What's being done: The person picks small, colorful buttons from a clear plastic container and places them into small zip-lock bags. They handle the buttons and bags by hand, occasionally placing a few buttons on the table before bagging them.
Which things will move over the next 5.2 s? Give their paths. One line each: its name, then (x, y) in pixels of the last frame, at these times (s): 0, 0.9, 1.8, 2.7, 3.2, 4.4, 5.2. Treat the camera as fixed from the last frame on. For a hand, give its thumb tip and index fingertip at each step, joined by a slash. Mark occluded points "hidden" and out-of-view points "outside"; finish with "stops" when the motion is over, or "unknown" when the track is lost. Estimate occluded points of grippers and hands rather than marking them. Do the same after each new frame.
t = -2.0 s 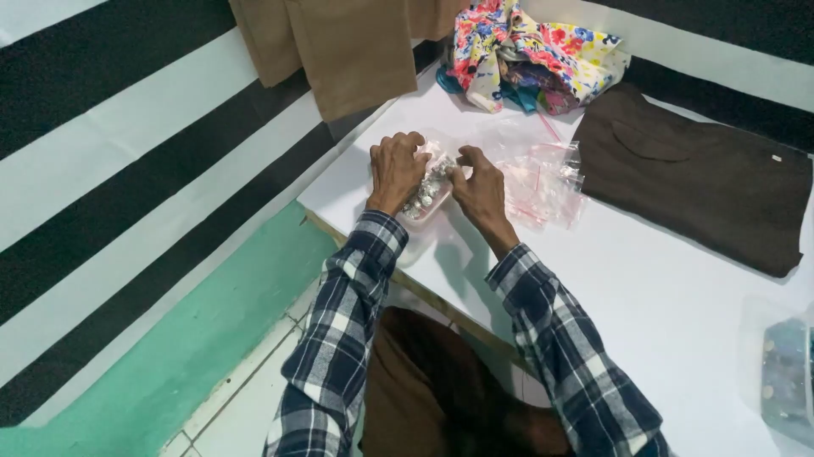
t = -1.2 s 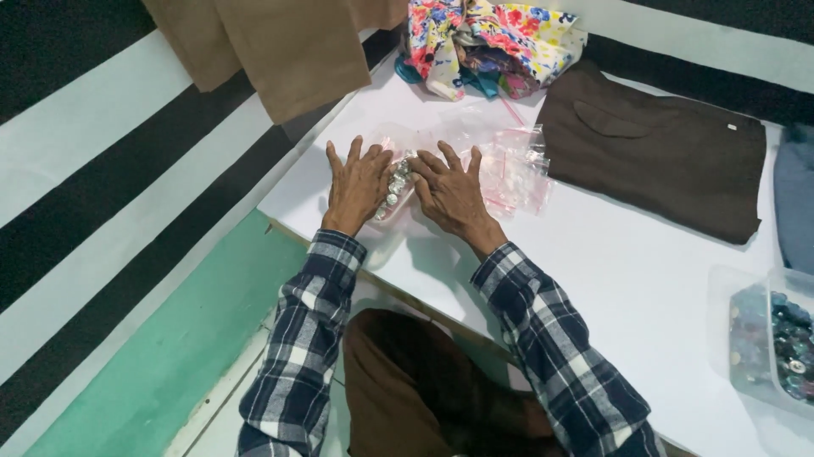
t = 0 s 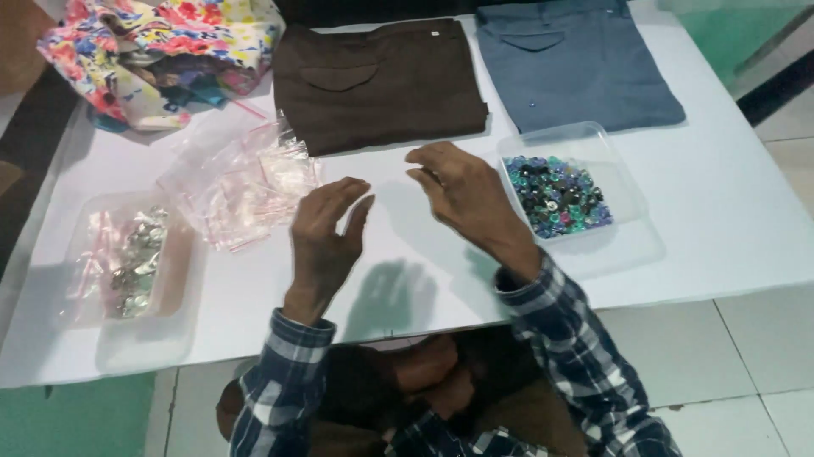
few dark round buttons: hidden hidden hidden hidden (561, 177) (571, 163) (407, 194)
left hand: (370, 200)/(367, 186) (540, 186)/(544, 181) (551, 191)/(558, 170) (538, 181)/(547, 177) (545, 182)/(551, 168) (562, 164)/(568, 158) (399, 194)/(402, 187)
right hand: (412, 171)/(407, 158) (571, 185)/(559, 175) (579, 182)/(566, 173) (575, 189)/(566, 174) (573, 180)/(564, 173) (576, 173)/(565, 154) (410, 193)/(410, 187)

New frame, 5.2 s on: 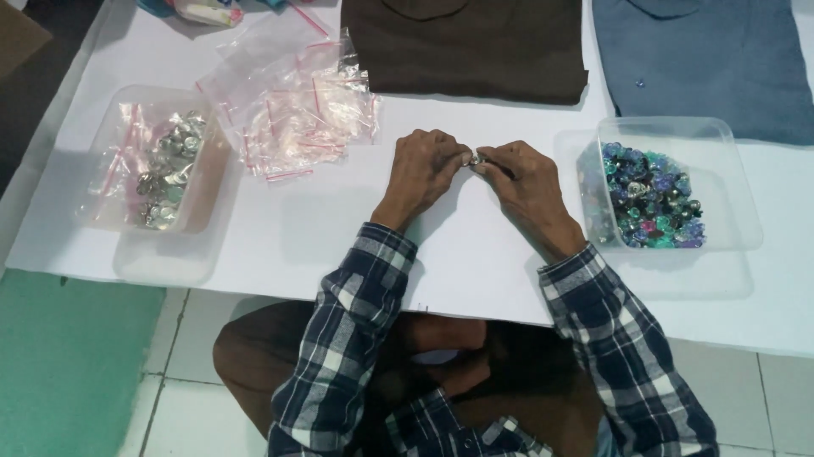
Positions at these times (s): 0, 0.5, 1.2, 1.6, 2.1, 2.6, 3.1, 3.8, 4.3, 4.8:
left hand: (463, 156)/(469, 149) (460, 159)/(473, 153) (457, 154)/(467, 153) (461, 141)/(471, 137) (463, 153)/(473, 144) (464, 152)/(472, 138) (460, 152)/(473, 140) (469, 151)/(475, 137) (479, 138)/(469, 122) (611, 196)/(631, 198)
right hand: (479, 159)/(479, 151) (487, 156)/(476, 149) (481, 160)/(476, 153) (484, 154)/(481, 148) (484, 153)/(479, 145) (490, 151)/(485, 140) (490, 149)/(488, 136) (490, 150)/(486, 136) (494, 170)/(489, 151) (684, 207)/(663, 184)

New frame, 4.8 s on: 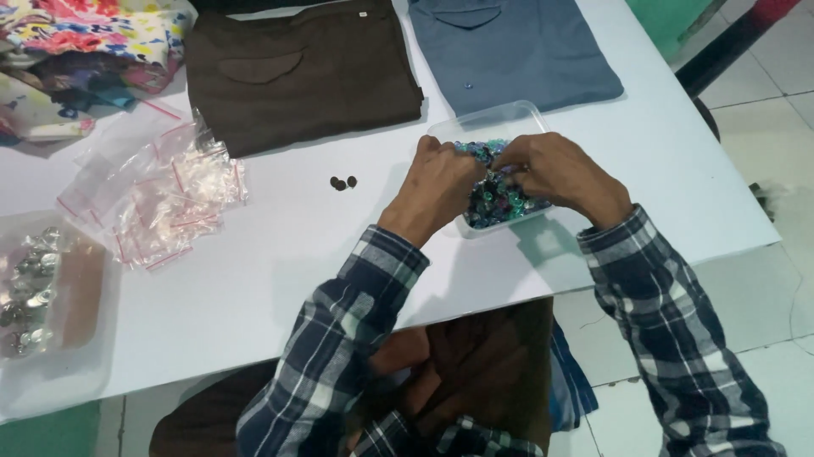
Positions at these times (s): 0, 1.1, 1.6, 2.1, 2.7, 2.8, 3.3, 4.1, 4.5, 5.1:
few dark and silver buttons: hidden hidden hidden hidden hidden hidden (497, 143) (472, 133) (394, 170) (335, 201)
left hand: (460, 184)/(475, 180) (457, 167)/(474, 155) (489, 161)/(497, 147) (479, 154)/(491, 145) (476, 155)/(489, 140) (475, 154)/(487, 139) (485, 161)/(496, 143) (461, 138)/(470, 122) (394, 182)/(396, 159) (326, 199)/(329, 191)
right hand: (511, 175)/(492, 161) (500, 185)/(496, 177) (502, 159)/(491, 159) (513, 178)/(505, 172) (482, 194)/(477, 183) (482, 199)/(475, 189) (506, 145)/(497, 147) (484, 138)/(473, 133) (406, 167)/(402, 162) (343, 199)/(336, 195)

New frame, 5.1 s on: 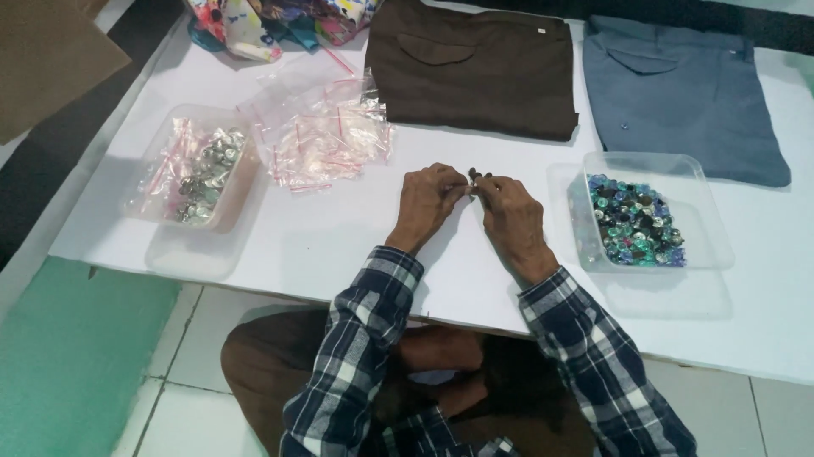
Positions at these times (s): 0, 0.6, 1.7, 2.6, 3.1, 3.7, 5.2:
few dark and silver buttons: (472, 190) (467, 182) (466, 170) (464, 165) (487, 174) (474, 169) (483, 174)
left hand: (462, 186)/(468, 180) (459, 178)/(466, 168) (457, 177)/(464, 169) (451, 170)/(458, 166) (457, 170)/(462, 157) (458, 171)/(469, 157) (617, 194)/(636, 178)
right hand: (484, 191)/(478, 185) (482, 181)/(482, 175) (470, 175)/(470, 170) (477, 178)/(469, 171) (493, 174)/(500, 160) (481, 170)/(482, 154) (650, 198)/(641, 188)

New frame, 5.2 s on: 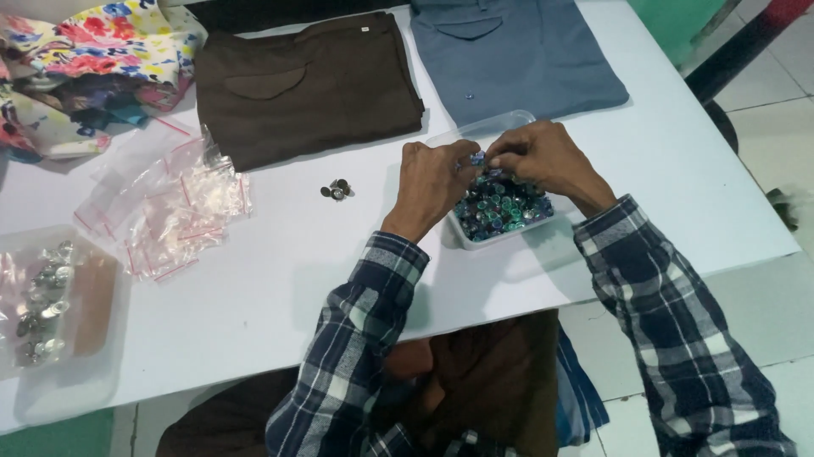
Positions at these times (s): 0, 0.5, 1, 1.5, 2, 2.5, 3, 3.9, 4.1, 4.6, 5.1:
left hand: (467, 169)/(478, 148) (465, 166)/(477, 158) (462, 160)/(473, 151) (463, 162)/(473, 152) (461, 164)/(472, 156) (468, 168)/(475, 164) (466, 162)/(473, 160) (475, 160)/(482, 152) (486, 157)/(491, 146) (486, 163)/(490, 149) (467, 164)/(471, 150)
right hand: (494, 163)/(485, 155) (491, 181)/(478, 164) (491, 210)/(484, 203) (508, 163)/(497, 151) (496, 196)/(485, 194) (515, 170)/(499, 169) (486, 184)/(478, 182) (487, 165)/(478, 155) (487, 158)/(478, 149) (487, 159)/(483, 146) (462, 163)/(460, 151)

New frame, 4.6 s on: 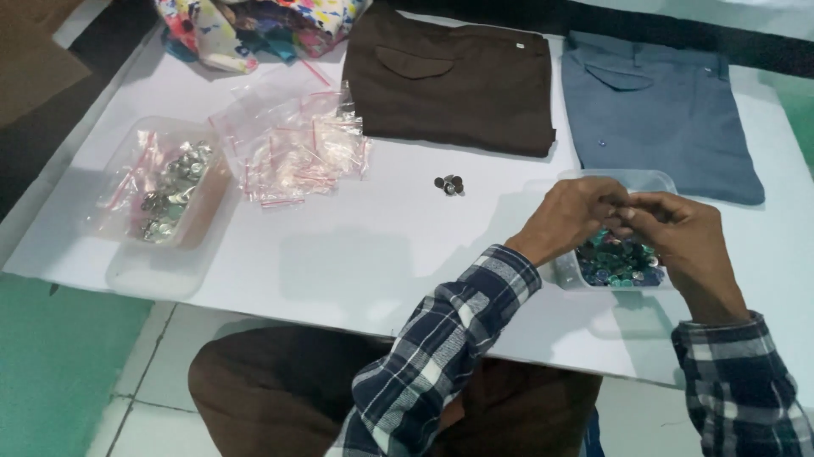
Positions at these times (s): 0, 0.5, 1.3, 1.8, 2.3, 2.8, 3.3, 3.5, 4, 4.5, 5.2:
few dark buttons: (618, 209) (616, 205) (448, 194) (442, 190) (439, 192) hidden hidden hidden hidden hidden hidden
empty small zip-lock bag: hidden hidden hidden hidden hidden hidden (309, 143) (307, 138) (303, 129) (351, 113) (446, 166)
left hand: (614, 214)/(626, 202) (606, 209)/(619, 198) (437, 197)/(443, 183) (437, 197)/(439, 173) (438, 195)/(440, 174) (371, 157)/(372, 143) (321, 153)/(325, 155) (316, 148)/(322, 151) (278, 134)/(278, 127) (335, 119)/(325, 105) (423, 159)/(425, 151)
right hand: (623, 212)/(620, 197) (614, 208)/(615, 195) (454, 202)/(457, 185) (450, 197)/(461, 169) (443, 197)/(452, 162) (442, 192)/(453, 165) (441, 192)/(450, 173) (440, 192)/(449, 173) (443, 191)/(449, 172) (450, 183)/(457, 161) (480, 158)/(474, 153)

